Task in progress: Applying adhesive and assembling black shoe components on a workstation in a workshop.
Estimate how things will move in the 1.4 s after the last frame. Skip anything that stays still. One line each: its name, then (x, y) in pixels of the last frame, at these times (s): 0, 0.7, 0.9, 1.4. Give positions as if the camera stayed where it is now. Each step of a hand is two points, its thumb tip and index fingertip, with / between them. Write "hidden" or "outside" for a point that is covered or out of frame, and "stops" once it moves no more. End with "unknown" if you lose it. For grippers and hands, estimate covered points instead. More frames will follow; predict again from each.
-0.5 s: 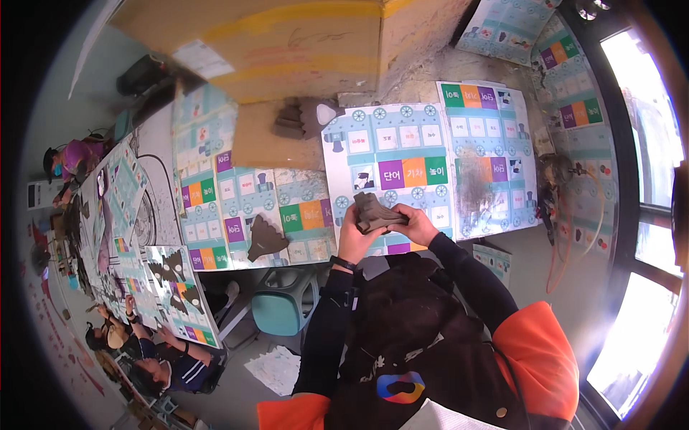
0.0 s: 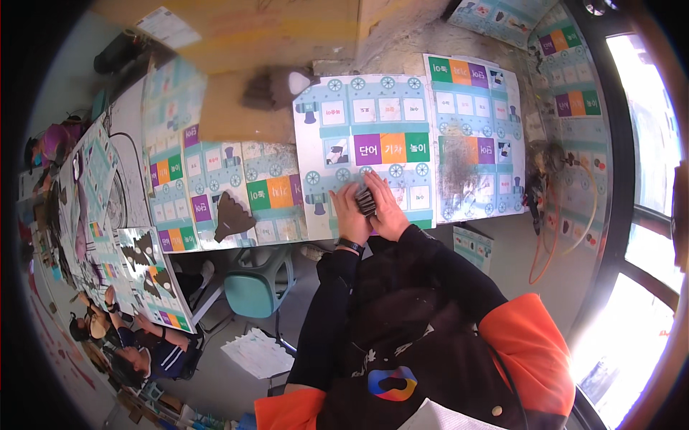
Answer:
stack of dark brown shoe pieces: (366, 201) (361, 189) (372, 203) (381, 268)
left hand: (370, 202)/(359, 188) (361, 198)/(360, 184) (344, 226)/(337, 202) (358, 291)/(352, 267)
right hand: (376, 214)/(367, 177) (373, 200)/(369, 182) (384, 210)/(377, 196) (394, 290)/(394, 270)

